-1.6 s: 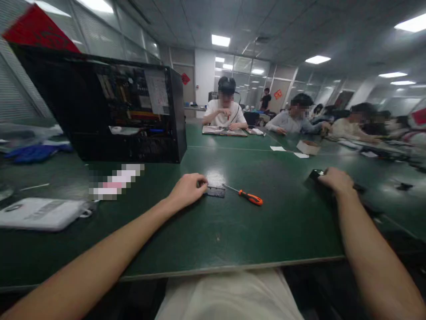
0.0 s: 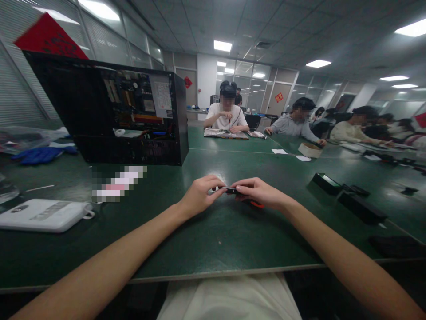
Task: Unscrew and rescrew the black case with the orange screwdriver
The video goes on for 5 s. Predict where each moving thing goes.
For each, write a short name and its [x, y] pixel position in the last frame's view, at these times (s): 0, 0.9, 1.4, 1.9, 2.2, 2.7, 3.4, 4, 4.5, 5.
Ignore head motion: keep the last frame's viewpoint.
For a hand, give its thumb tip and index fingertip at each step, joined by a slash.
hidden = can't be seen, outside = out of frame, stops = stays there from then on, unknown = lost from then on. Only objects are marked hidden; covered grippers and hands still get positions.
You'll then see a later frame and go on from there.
orange-handled screwdriver: [255, 204] [255, 204] [255, 204] [255, 204] [255, 204] [255, 204] [253, 201] [251, 200] [259, 168] [240, 172]
flat black case lid: [228, 189] [323, 177] [321, 178] [327, 179] stops
black case with circuit board: [362, 208] [362, 208] [362, 208] [362, 208] [357, 205] [331, 191] [228, 198] [231, 200] stops
flat black case lid: [364, 204] [364, 204] [364, 204] [359, 201] [357, 200] [331, 186] [228, 194] [232, 196] stops
left hand: [226, 191]/[226, 192] [221, 188]/[224, 187] [220, 189]/[225, 189] [220, 191]/[224, 191] [218, 190]/[223, 190] [219, 187]/[221, 187] [226, 202]/[228, 192] stops
right hand: [234, 190]/[228, 191] [322, 177]/[327, 175] [319, 177]/[324, 173] unknown

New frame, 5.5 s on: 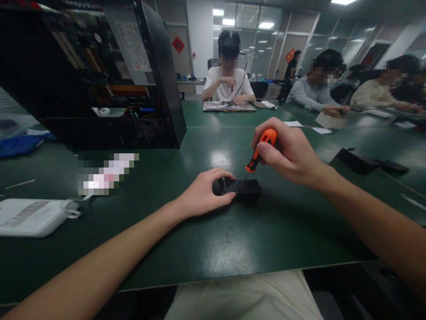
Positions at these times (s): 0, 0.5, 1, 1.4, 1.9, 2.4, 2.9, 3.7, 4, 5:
orange-handled screwdriver: [258, 156] [257, 158] [244, 164] [249, 166] [247, 170] [246, 169] [260, 159] [256, 160] [256, 158] [252, 158]
left hand: [234, 194]/[237, 183] [234, 195]/[237, 183] [244, 197]/[243, 183] [242, 200]/[242, 186] [242, 199]/[243, 186] [242, 199]/[242, 185] [240, 204]/[246, 189] [245, 204]/[247, 189] stops
right hand: [255, 145]/[256, 144] [254, 148]/[256, 147] [240, 167]/[239, 171] [243, 173]/[244, 175] [247, 180]/[240, 181] [243, 176]/[244, 178] [261, 161]/[258, 167] [259, 162]/[248, 163] [258, 160]/[252, 164] [250, 159]/[250, 161]

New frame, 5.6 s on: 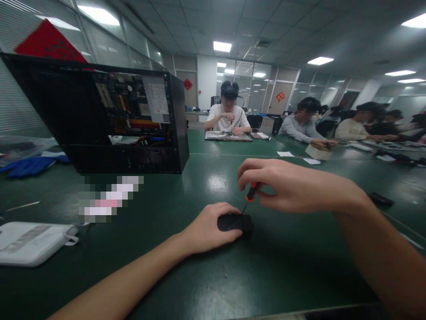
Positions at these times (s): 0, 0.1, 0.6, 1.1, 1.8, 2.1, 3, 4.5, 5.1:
orange-handled screwdriver: [252, 192] [253, 193] [248, 189] [252, 188] [253, 190] [264, 190] [281, 200] [279, 219] [285, 218]
black case with circuit board: [237, 226] [237, 226] [238, 225] [237, 225] [236, 227] [236, 228] [238, 227] [238, 251] [240, 247]
flat black case lid: [236, 222] [236, 222] [237, 221] [236, 222] [235, 223] [235, 224] [237, 224] [238, 248] [240, 245]
left hand: [241, 234]/[243, 218] [240, 234]/[243, 218] [240, 233]/[243, 218] [240, 234]/[243, 217] [239, 235]/[242, 219] [240, 237]/[245, 220] [250, 238]/[249, 221] [250, 263]/[252, 239] [250, 263]/[252, 237]
right hand: [256, 195]/[246, 196] [257, 200]/[245, 199] [242, 196]/[240, 192] [246, 185]/[243, 187] [254, 189]/[247, 191] [264, 195]/[260, 195] [278, 205]/[274, 205] [278, 200]/[280, 214] [284, 208]/[287, 214]

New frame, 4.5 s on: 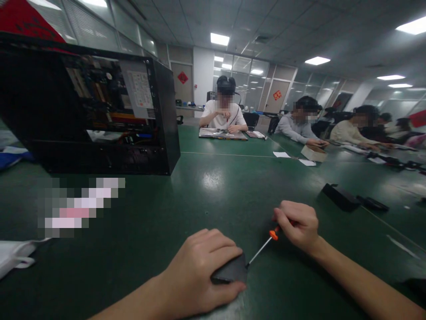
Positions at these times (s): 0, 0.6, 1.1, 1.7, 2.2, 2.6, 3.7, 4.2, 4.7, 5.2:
orange-handled screwdriver: [276, 233] [283, 233] [281, 238] [268, 203] [269, 209] [271, 214] [266, 213] [269, 213] [268, 213] [259, 216]
black case with circuit board: [230, 272] [232, 266] [230, 265] [228, 215] [226, 219] [226, 221] [220, 220] [223, 225] stops
flat black case lid: [230, 268] [232, 263] [230, 262] [227, 213] [225, 217] [225, 218] [220, 216] [222, 221] [223, 222] [225, 223]
left hand: [242, 286]/[245, 257] [243, 285]/[246, 254] [244, 284]/[242, 250] [239, 227]/[237, 210] [239, 229]/[237, 213] [239, 230]/[237, 212] [228, 228]/[227, 211] [229, 234]/[230, 217] [232, 235]/[232, 219] [233, 235]/[233, 219]
right hand: [275, 211]/[277, 226] [283, 222]/[285, 228] [280, 246]/[284, 233] [266, 210]/[276, 205] [268, 216]/[277, 210] [269, 220]/[277, 219] [267, 219]/[268, 217] [270, 219]/[269, 215] [268, 219]/[268, 216] [256, 223]/[261, 224]

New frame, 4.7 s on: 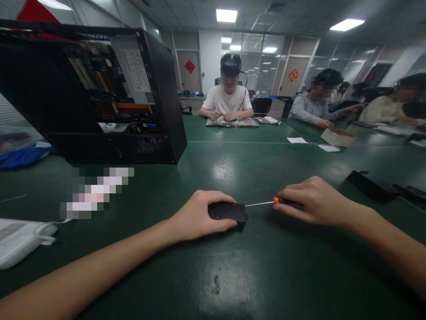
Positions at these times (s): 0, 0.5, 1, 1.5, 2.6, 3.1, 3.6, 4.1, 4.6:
orange-handled screwdriver: [279, 202] [268, 206] [266, 212] [262, 210] [250, 213] [271, 210] [271, 198] [267, 195] [268, 192]
black case with circuit board: [229, 215] [230, 215] [236, 229] [235, 227] [242, 229] [243, 229] [248, 230] stops
flat black case lid: [228, 211] [230, 211] [236, 224] [235, 221] [243, 223] [243, 223] [248, 224] [255, 206] [233, 188]
left hand: [237, 225]/[238, 208] [238, 224]/[239, 207] [242, 245]/[245, 218] [236, 241]/[241, 216] [234, 240]/[239, 213] [235, 239]/[240, 212] [245, 240]/[244, 216] [249, 213]/[246, 204] [232, 180]/[234, 182]
right hand: [279, 209]/[279, 205] [265, 213]/[271, 214] [265, 221]/[267, 215] [261, 218]/[265, 217] [267, 221]/[247, 210] [277, 215]/[263, 208] [273, 201]/[265, 197] [272, 202]/[266, 200] [269, 197]/[264, 196]

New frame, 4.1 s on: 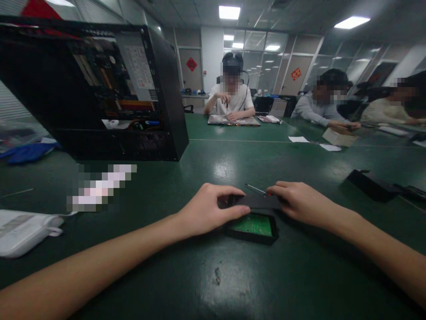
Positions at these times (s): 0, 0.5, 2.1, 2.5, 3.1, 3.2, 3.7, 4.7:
orange-handled screwdriver: [266, 192] [268, 189] [251, 209] stops
black case with circuit board: [252, 228] [252, 228] outside outside stops
flat black case lid: [255, 202] [234, 185] [231, 187] [231, 187] [229, 187] [228, 186] [217, 190] outside
left hand: [249, 209]/[246, 200] [233, 177]/[234, 180] [218, 256]/[226, 270] [217, 262]/[223, 276] [205, 205]/[210, 215] [205, 200]/[211, 205] [209, 196]/[211, 186] [225, 214]/[236, 208]
right hand: [272, 200]/[266, 197] [269, 195]/[263, 193] outside [396, 190]/[401, 182] [233, 186]/[239, 183] [231, 186]/[236, 182] [224, 186]/[222, 185] outside

